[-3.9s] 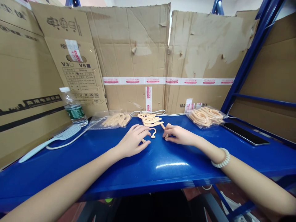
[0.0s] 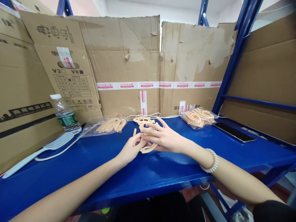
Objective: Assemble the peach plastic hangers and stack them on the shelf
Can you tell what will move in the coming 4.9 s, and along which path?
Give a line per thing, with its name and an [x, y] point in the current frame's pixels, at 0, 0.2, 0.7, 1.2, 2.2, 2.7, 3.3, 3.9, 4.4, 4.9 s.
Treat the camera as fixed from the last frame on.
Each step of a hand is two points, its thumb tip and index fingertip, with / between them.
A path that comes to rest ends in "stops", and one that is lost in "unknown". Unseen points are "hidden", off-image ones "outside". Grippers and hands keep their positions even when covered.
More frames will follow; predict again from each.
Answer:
peach folding plastic hanger: [148, 143] [150, 138] [146, 142] [142, 142] [140, 160] [139, 162] [138, 160] [138, 150] [139, 149] [139, 155]
small peach hanger end clip: hidden hidden hidden hidden [160, 141] [161, 149] [165, 147] [169, 128] [170, 131] [170, 131]
left hand: [150, 138]/[150, 137] [149, 137]/[147, 139] [146, 136]/[143, 138] [137, 131]/[135, 136] [147, 145]/[148, 151] [147, 147]/[143, 156] [148, 146]/[144, 156] [141, 138]/[145, 136] [141, 140]/[146, 135] [135, 131]/[144, 131]
right hand: [154, 147]/[141, 138] [154, 142]/[150, 117] [159, 151]/[158, 148] [158, 134]/[162, 134] [151, 145]/[150, 145] [154, 146]/[150, 149] [157, 142]/[152, 146] [171, 132]/[166, 126] [172, 127]/[170, 126] [149, 166]/[146, 161]

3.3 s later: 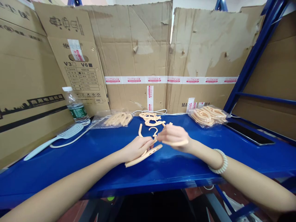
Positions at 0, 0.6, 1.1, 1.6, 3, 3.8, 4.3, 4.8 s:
peach folding plastic hanger: [144, 154] [143, 144] [144, 144] [145, 149] [146, 135] [147, 136] [146, 137] [140, 132]
small peach hanger end clip: [175, 143] [176, 124] [178, 128] stops
curved peach hanger arm: hidden hidden hidden [152, 151] [161, 140] [172, 129] [171, 128] [178, 118]
left hand: [154, 141]/[150, 151] [147, 133]/[152, 131] [147, 134]/[153, 130] [141, 126]/[150, 126] [146, 129]/[148, 133] [144, 128]/[145, 133] [144, 129]/[145, 133] [139, 127]/[140, 130]
right hand: [164, 138]/[159, 141] [177, 129]/[173, 122] [179, 124]/[177, 123] [154, 161]/[152, 156] [159, 142]/[160, 142] [157, 141]/[161, 143] [158, 141]/[160, 144] [171, 125]/[168, 127]

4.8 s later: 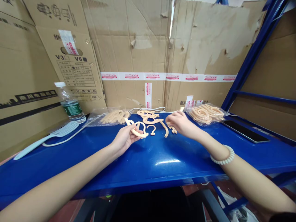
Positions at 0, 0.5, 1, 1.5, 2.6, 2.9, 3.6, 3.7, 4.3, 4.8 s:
peach folding plastic hanger: [137, 130] [137, 130] [147, 143] [148, 147] [144, 142] [145, 142] [143, 137] [143, 137] [142, 143] [141, 144]
curved peach hanger arm: [177, 115] [164, 127] [166, 130] [165, 129] [162, 124] stops
small peach hanger end clip: hidden hidden hidden hidden hidden hidden [163, 131] [164, 133] [164, 145] [164, 146]
peach hanger hook: [141, 125] [141, 125] [154, 141] [156, 147] [153, 146] [159, 150] [154, 149] [150, 146] [143, 155] [142, 157]
left hand: [137, 125]/[137, 128] [136, 125]/[137, 128] [149, 135]/[147, 141] [155, 139]/[149, 147] [148, 128]/[149, 134] [152, 132]/[151, 134] [150, 133]/[150, 133] [149, 133]/[150, 130] [149, 138]/[146, 140] [149, 139]/[143, 142]
right hand: [169, 123]/[167, 124] [164, 135]/[160, 138] [167, 138]/[161, 132] [163, 135]/[161, 135] [157, 147]/[152, 148] [157, 140]/[149, 132] [158, 126]/[159, 125] [157, 127]/[158, 125] [153, 136]/[152, 142] [152, 139]/[154, 145]

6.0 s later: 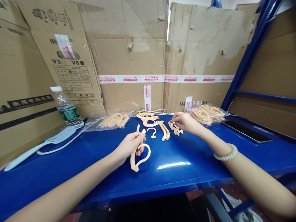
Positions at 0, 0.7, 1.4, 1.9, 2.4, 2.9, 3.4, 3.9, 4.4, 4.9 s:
peach folding plastic hanger: [136, 153] [140, 149] [143, 146] [147, 146] [143, 147] [136, 136] [136, 135] [137, 134] [140, 133] [140, 131]
peach hanger hook: [146, 154] [151, 145] [157, 153] [159, 148] [156, 150] [160, 132] [151, 131] stops
left hand: [146, 132]/[145, 141] [142, 130]/[142, 135] [144, 133]/[141, 122] [152, 150]/[151, 151] [149, 152]/[146, 155] [137, 133]/[139, 135] [135, 140]/[138, 139] [143, 142]/[142, 140] stops
right hand: [175, 122]/[169, 124] [159, 146]/[151, 138] [153, 163]/[157, 157] [152, 157]/[158, 152] [151, 158]/[157, 155] [157, 134]/[156, 137] [148, 136]/[148, 135] [151, 140]/[149, 139] [151, 141]/[147, 137] [153, 139]/[149, 135]

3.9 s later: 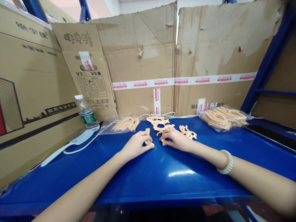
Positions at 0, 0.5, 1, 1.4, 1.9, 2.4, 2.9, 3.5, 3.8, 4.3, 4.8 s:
curved peach hanger arm: hidden hidden hidden [179, 134] [186, 136] stops
peach folding plastic hanger: [161, 126] [161, 126] [161, 126] [161, 126] [161, 126] [161, 126] [161, 126] [161, 126] [162, 126] [166, 121] [167, 136]
left hand: [154, 146]/[153, 143] [157, 149]/[155, 146] [156, 147]/[154, 144] [156, 146]/[154, 144] [156, 144]/[154, 143] [156, 144]/[154, 143] [156, 144]/[154, 142] [155, 126]/[156, 123] [168, 129]/[167, 123] [170, 124]/[170, 121] [172, 139]/[173, 123]
right hand: [162, 144]/[160, 142] [162, 145]/[158, 141] [164, 143]/[160, 139] [176, 145]/[171, 139] [191, 128]/[186, 122] [190, 140]/[184, 135] [179, 141]/[174, 136] [187, 123]/[185, 123] [189, 121]/[188, 123] [191, 116]/[189, 119] [175, 136]/[174, 138]

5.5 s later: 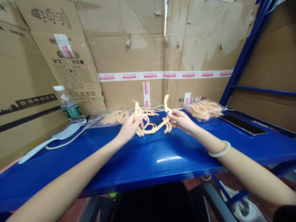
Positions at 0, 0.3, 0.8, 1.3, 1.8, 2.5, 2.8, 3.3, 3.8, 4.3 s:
peach folding plastic hanger: [152, 126] [151, 134] [148, 144] [148, 149] [147, 148] [143, 142] [144, 140] [147, 141] [149, 142] [149, 141]
small peach hanger end clip: hidden [170, 114] [170, 125] [170, 131] [171, 138] [182, 104] [180, 113] [178, 120] stops
left hand: [144, 117]/[142, 120] [155, 131]/[154, 132] [159, 135]/[159, 137] [156, 133]/[157, 140] [156, 133]/[153, 142] [156, 130]/[161, 136] [153, 128]/[157, 130] [152, 128]/[156, 127] [151, 127]/[155, 127] [150, 127]/[155, 124]
right hand: [166, 115]/[169, 117] [164, 125]/[164, 121] [160, 133]/[159, 133] [162, 131]/[157, 135] [160, 133]/[161, 135] [181, 110]/[178, 104] [183, 117]/[178, 112] [182, 121]/[176, 118] [162, 139]/[153, 131] [156, 151]/[154, 148]

